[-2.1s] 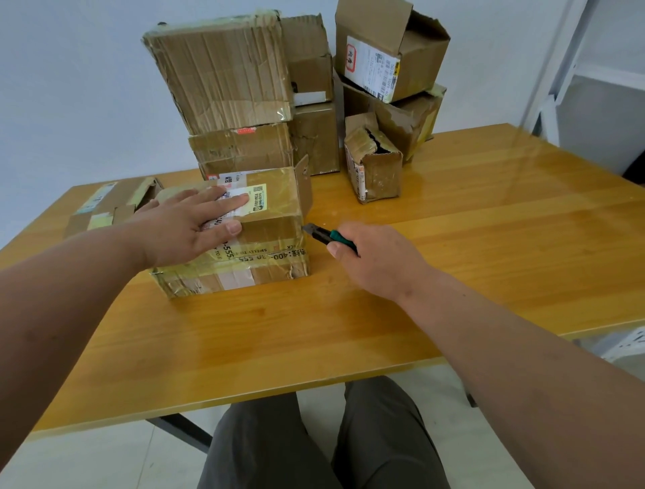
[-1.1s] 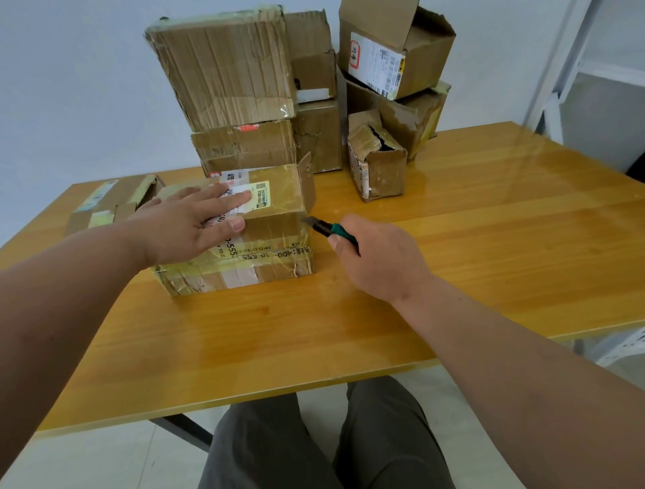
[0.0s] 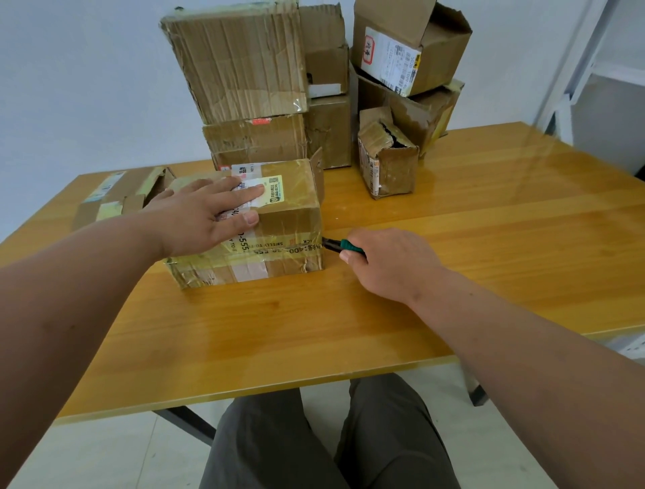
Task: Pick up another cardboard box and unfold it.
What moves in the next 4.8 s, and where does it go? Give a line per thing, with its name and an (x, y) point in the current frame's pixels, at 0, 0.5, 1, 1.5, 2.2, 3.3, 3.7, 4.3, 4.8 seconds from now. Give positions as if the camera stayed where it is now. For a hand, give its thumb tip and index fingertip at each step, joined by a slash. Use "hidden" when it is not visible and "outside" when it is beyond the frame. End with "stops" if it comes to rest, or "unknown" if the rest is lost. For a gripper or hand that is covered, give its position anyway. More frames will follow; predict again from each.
taped cardboard box with yellow-white label: (252, 222) (251, 224) (256, 221) (271, 222) (265, 222) (269, 222) (270, 222) (273, 224) (278, 227)
green utility knife: (356, 250) (359, 258) (379, 246) (372, 279) (331, 271) (305, 287) (277, 313) (283, 336) (321, 331)
left hand: (250, 214)/(262, 184) (251, 214)/(262, 185) (271, 202)/(263, 178) (246, 223)/(257, 193) (254, 213)/(261, 189) (260, 210)/(261, 188) (262, 208)/(261, 185) (222, 252)/(253, 214) (268, 242)/(273, 209)
right hand: (343, 248)/(358, 258) (346, 255)/(363, 266) (363, 244)/(375, 253) (368, 253)/(356, 244) (340, 253)/(336, 240) (304, 264)/(300, 262) (273, 279)/(266, 278) (262, 302)/(254, 288) (296, 301)/(288, 301)

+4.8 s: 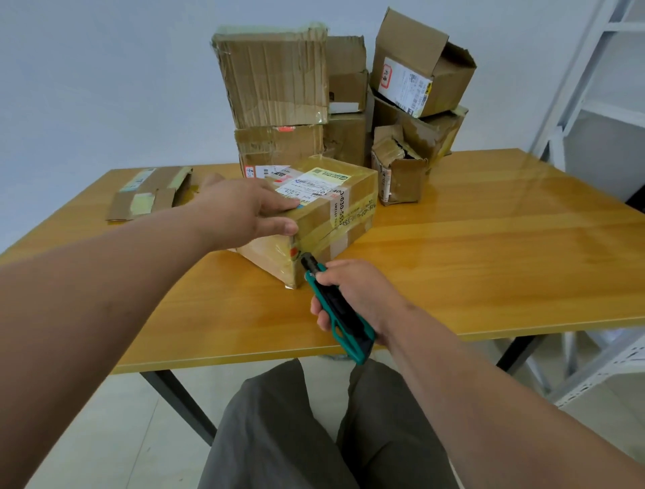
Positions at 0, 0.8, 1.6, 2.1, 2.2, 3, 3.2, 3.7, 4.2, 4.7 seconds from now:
taped cardboard box with yellow-white label: (305, 216) (323, 219) (320, 219) (320, 220) (319, 220) (319, 220) (320, 220) (319, 218) (320, 218) (324, 215)
green utility knife: (338, 308) (380, 296) (368, 284) (362, 284) (359, 283) (364, 276) (363, 285) (359, 291) (355, 286) (372, 274)
left hand: (299, 225)/(300, 201) (319, 223)/(326, 203) (318, 220)/(325, 200) (320, 220)/(325, 202) (320, 220)/(325, 202) (320, 220)/(325, 201) (321, 220)/(326, 200) (321, 220)/(325, 201) (320, 221)/(324, 201) (338, 209)/(338, 195)
right hand: (318, 280)/(310, 280) (365, 278)/(359, 276) (354, 272)/(353, 246) (354, 285)/(357, 256) (357, 286)/(356, 265) (355, 266)/(354, 255) (354, 276)/(355, 279) (356, 290)/(360, 301) (360, 297)/(358, 304) (377, 283)/(376, 291)

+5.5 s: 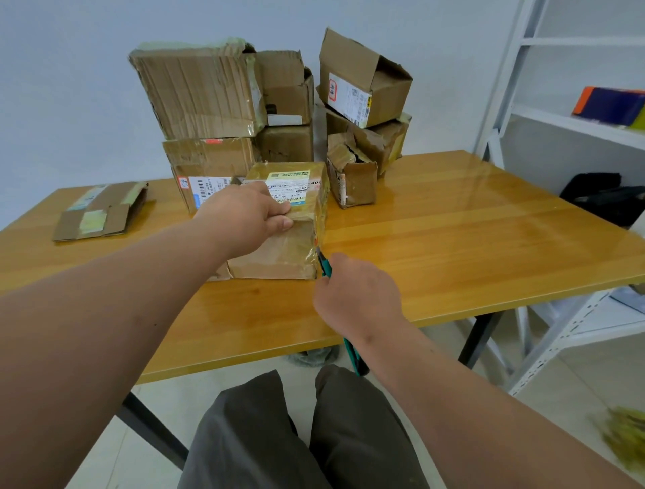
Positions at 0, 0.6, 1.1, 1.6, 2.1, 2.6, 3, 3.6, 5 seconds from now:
taped cardboard box with yellow-white label: (278, 219) (279, 220) (278, 220) (278, 220) (276, 220) (266, 225) (258, 234) stops
green utility knife: (328, 272) (338, 340) (315, 280) (309, 282) (364, 249) (363, 260) (363, 268) stops
left hand: (291, 213)/(287, 197) (292, 214)/(288, 199) (293, 215)/(287, 200) (292, 217)/(287, 202) (286, 219)/(292, 208) (282, 237)/(268, 211) (194, 229)/(231, 220) (237, 274)/(235, 215) (244, 248)/(238, 219)
right hand: (332, 277)/(330, 286) (331, 298)/(325, 304) (332, 283)/(333, 290) (331, 289)/(329, 297) (366, 250)/(372, 255) (348, 246)/(347, 222) (332, 236)/(355, 197) (314, 240)/(316, 191) (291, 246)/(318, 199)

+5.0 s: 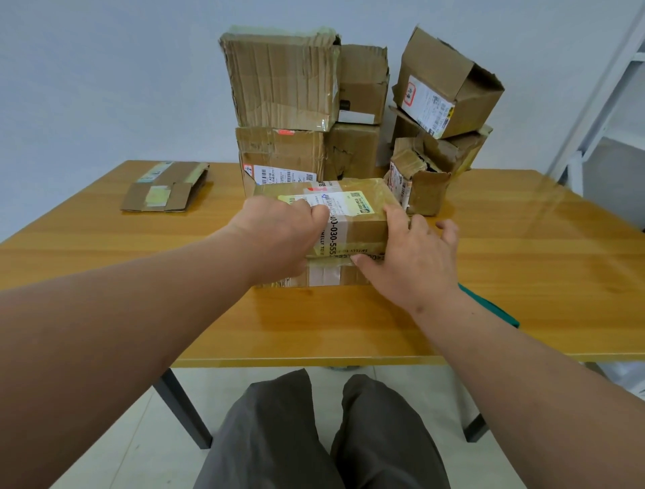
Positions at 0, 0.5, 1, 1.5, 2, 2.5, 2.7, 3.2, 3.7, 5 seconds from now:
taped cardboard box with yellow-white label: (322, 231) (322, 231) (323, 234) (328, 245) (331, 246) (340, 239) (335, 242) (317, 261) (304, 270) (278, 278)
left hand: (306, 246)/(305, 216) (316, 234)/(296, 230) (283, 186)/(274, 187) (307, 238)/(283, 193) (276, 278)/(303, 205) (251, 254)/(285, 158) (243, 271)/(293, 236) (287, 288)/(285, 270) (310, 292)/(281, 248) (284, 279)/(279, 236)
right hand: (354, 251)/(389, 205) (373, 231)/(375, 205) (350, 236)/(406, 194) (379, 244)/(406, 202) (406, 252)/(420, 207) (409, 242)/(406, 240) (402, 255)/(399, 248) (390, 256)/(395, 259) (333, 278)/(340, 246) (358, 230)/(355, 222)

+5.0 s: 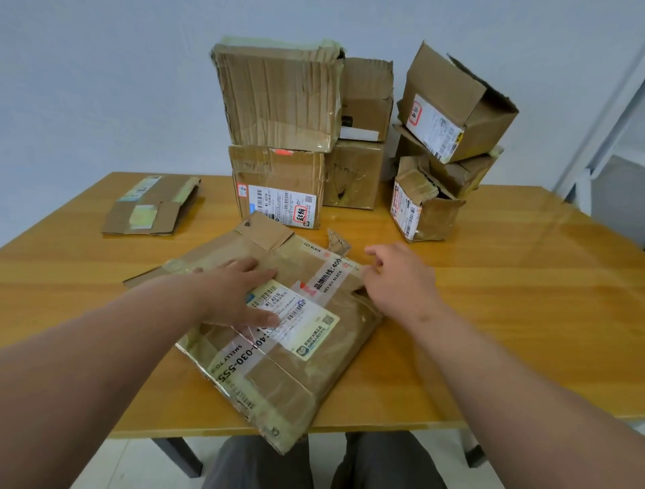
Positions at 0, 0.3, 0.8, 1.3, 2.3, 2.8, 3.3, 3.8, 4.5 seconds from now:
taped cardboard box with yellow-white label: (274, 318) (281, 319) (279, 314) (280, 315) (280, 317) (270, 320) (264, 327) (281, 321) (261, 347)
left hand: (281, 321)/(276, 267) (278, 328)/(295, 242) (293, 307)/(316, 241) (293, 306)/(310, 245) (304, 302)/(318, 235) (281, 295)/(261, 248) (262, 299)/(244, 261) (251, 309)/(241, 273) (213, 318)/(184, 292)
right hand: (363, 264)/(359, 253) (353, 277)/(348, 268) (358, 244)/(347, 225) (333, 243)/(341, 252) (363, 230)/(357, 233) (302, 297)/(318, 258) (268, 310)/(274, 267) (291, 320)/(302, 281) (306, 345)/(305, 331)

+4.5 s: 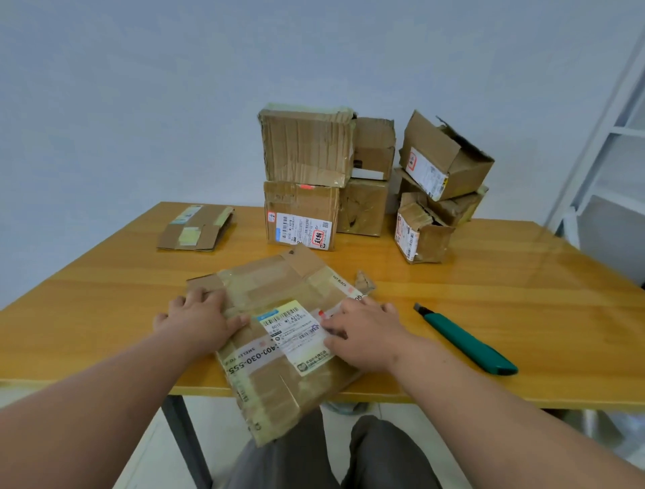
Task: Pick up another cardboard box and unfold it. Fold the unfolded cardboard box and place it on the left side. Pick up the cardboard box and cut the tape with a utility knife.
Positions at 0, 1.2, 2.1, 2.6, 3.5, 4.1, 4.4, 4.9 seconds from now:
taped cardboard box with yellow-white label: (287, 333) (139, 262) (192, 207) (188, 193) (194, 189) stops
large creased cardboard box: (307, 146) (307, 146) (307, 146) (307, 146) (309, 145) (326, 110) (338, 127) (340, 155)
cardboard box with white label and red stickers: (301, 216) (301, 216) (301, 216) (301, 216) (301, 216) (314, 196) (320, 222) (328, 238)
left hand: (248, 312)/(225, 293) (113, 282)/(128, 249) (189, 245)/(177, 233) (195, 222)/(190, 210) (282, 152)/(269, 141) (277, 87)/(268, 108) (292, 131)/(280, 124) (309, 205)/(282, 162)
right hand: (323, 333)/(321, 327) (241, 293)/(194, 266) (201, 256)/(204, 233) (212, 239)/(211, 227) (332, 182)/(345, 156) (361, 156)/(372, 135) (363, 183)/(386, 145) (384, 182)/(387, 178)

